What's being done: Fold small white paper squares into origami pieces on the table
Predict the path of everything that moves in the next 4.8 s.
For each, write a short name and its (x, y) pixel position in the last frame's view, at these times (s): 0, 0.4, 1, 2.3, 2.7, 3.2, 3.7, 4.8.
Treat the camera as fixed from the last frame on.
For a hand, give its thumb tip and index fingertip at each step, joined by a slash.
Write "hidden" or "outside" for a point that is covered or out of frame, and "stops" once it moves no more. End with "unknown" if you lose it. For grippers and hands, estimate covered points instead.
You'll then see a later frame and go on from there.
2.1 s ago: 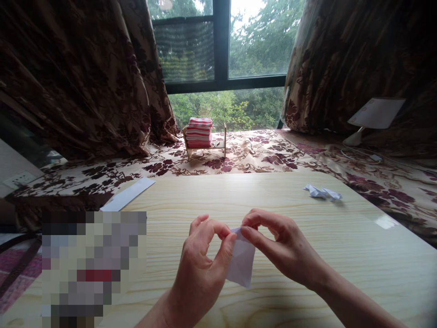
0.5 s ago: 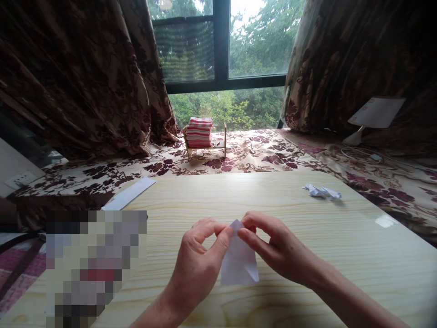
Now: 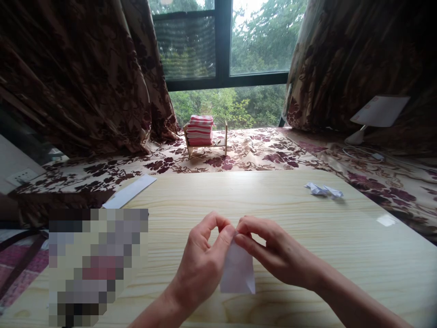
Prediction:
small white origami paper square: (238, 265) (235, 244) (236, 198) (229, 199) (243, 214) (237, 223) (241, 217) (230, 200)
left hand: (237, 226)/(233, 241) (229, 214)/(227, 224) (222, 210)/(220, 217) (231, 220)/(224, 236) (242, 229)/(240, 239) (232, 228)/(231, 241) (225, 215)/(225, 238) (231, 219)/(233, 228)
right hand: (237, 235)/(247, 252) (242, 218)/(238, 231) (254, 205)/(247, 209) (248, 208)/(252, 235) (241, 218)/(248, 242) (234, 229)/(229, 247) (239, 222)/(245, 243) (244, 210)/(241, 223)

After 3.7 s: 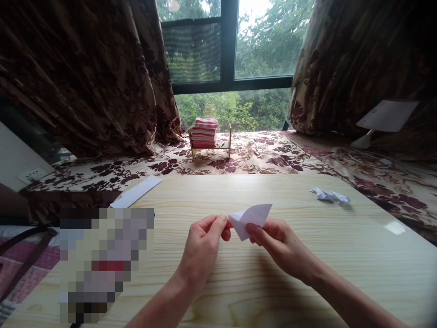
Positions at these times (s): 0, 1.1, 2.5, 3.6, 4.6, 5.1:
small white origami paper square: (249, 220) (237, 202) (249, 210) (242, 220) (240, 250) (226, 235)
left hand: (233, 217)/(232, 241) (238, 222)/(240, 231) (236, 220)/(237, 237) (232, 227)/(236, 234) (230, 216)/(238, 232) (225, 214)/(232, 228)
right hand: (246, 225)/(252, 246) (252, 213)/(248, 225) (246, 222)/(237, 226) (249, 221)/(249, 231) (243, 227)/(244, 245) (253, 238)/(235, 226)

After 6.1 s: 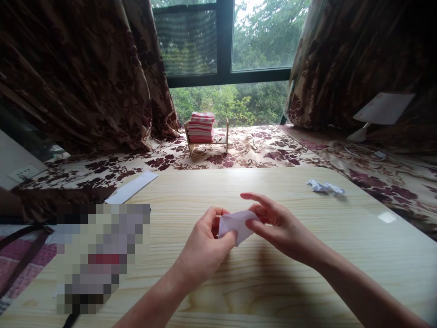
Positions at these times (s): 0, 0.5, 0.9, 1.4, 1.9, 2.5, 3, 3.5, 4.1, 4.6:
small white origami paper square: (237, 226) (239, 238) (236, 237) (236, 237) (236, 239) (235, 236) (233, 238) (235, 237) (236, 240) (235, 236)
left hand: (235, 231)/(232, 220) (226, 232)/(223, 245) (224, 230)/(222, 242) (226, 230)/(223, 241) (225, 234)/(223, 238) (223, 232)/(222, 240) stops
right hand: (247, 223)/(238, 199) (242, 226)/(238, 214) (243, 227)/(245, 228) (240, 229)/(251, 239) (241, 232)/(250, 242) (242, 226)/(239, 219) (240, 238)/(232, 242) (242, 239)/(234, 241) (247, 228)/(240, 231) (244, 230)/(247, 234)

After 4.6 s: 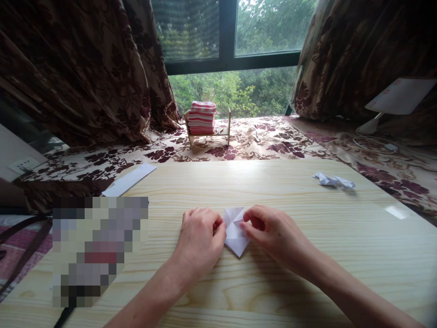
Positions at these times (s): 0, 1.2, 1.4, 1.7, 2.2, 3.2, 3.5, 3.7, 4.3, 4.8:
left hand: (221, 224)/(221, 234) (223, 226)/(222, 233) (223, 226)/(223, 234) (219, 230)/(228, 240) (225, 225)/(228, 229) (221, 231)/(228, 237) (223, 229)/(230, 232) (230, 231)/(228, 237) (225, 221)/(224, 242) (217, 232)/(228, 227)
right hand: (245, 224)/(248, 229) (244, 228)/(242, 237) (244, 231)/(240, 237) (243, 234)/(240, 240) (242, 234)/(241, 241) (249, 235)/(239, 244) (249, 235)/(238, 245) (248, 235)/(239, 245) (249, 236)/(238, 243) (254, 236)/(236, 242)

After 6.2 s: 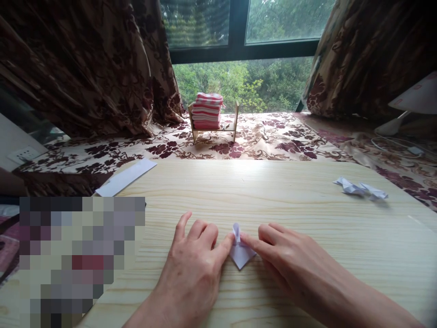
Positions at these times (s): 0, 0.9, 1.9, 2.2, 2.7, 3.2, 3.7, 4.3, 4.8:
small white origami paper square: (240, 248) (241, 244) (245, 246) (246, 245) (250, 245) (249, 245) (246, 247) stops
left hand: (220, 248)/(236, 234) (223, 249)/(237, 239) (231, 271)/(249, 253) (252, 278)/(258, 249) (262, 280)/(258, 249) (261, 280)/(255, 246) (262, 283)/(254, 248) (259, 281)/(254, 244) (258, 279)/(252, 248)
right hand: (258, 253)/(241, 246) (259, 252)/(242, 237) (269, 254)/(247, 246) (269, 254)/(247, 248) (267, 249)/(246, 245) (262, 249)/(241, 241) (260, 259)/(246, 259) (261, 256)/(235, 244) (255, 255)/(236, 244)

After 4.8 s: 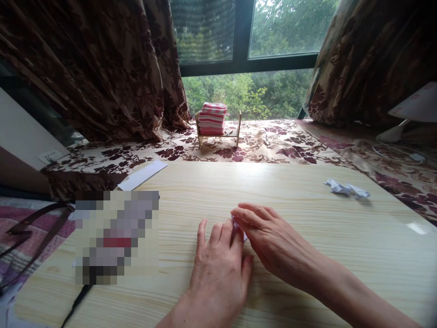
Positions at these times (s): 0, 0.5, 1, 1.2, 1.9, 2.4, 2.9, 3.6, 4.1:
left hand: (248, 251)/(246, 231) (248, 251)/(246, 229) (251, 252)/(245, 227) (251, 252)/(245, 227) (248, 252)/(247, 229) (248, 252)/(247, 230) (245, 254)/(246, 232) (231, 226)/(243, 223) (236, 221)/(239, 226)
right hand: (247, 234)/(232, 226) (244, 235)/(236, 234) (252, 226)/(238, 223) (248, 232)/(237, 231) (258, 228)/(238, 228) (249, 228)/(240, 226) (248, 229)/(236, 232) (251, 230)/(238, 235) (257, 231)/(241, 234)

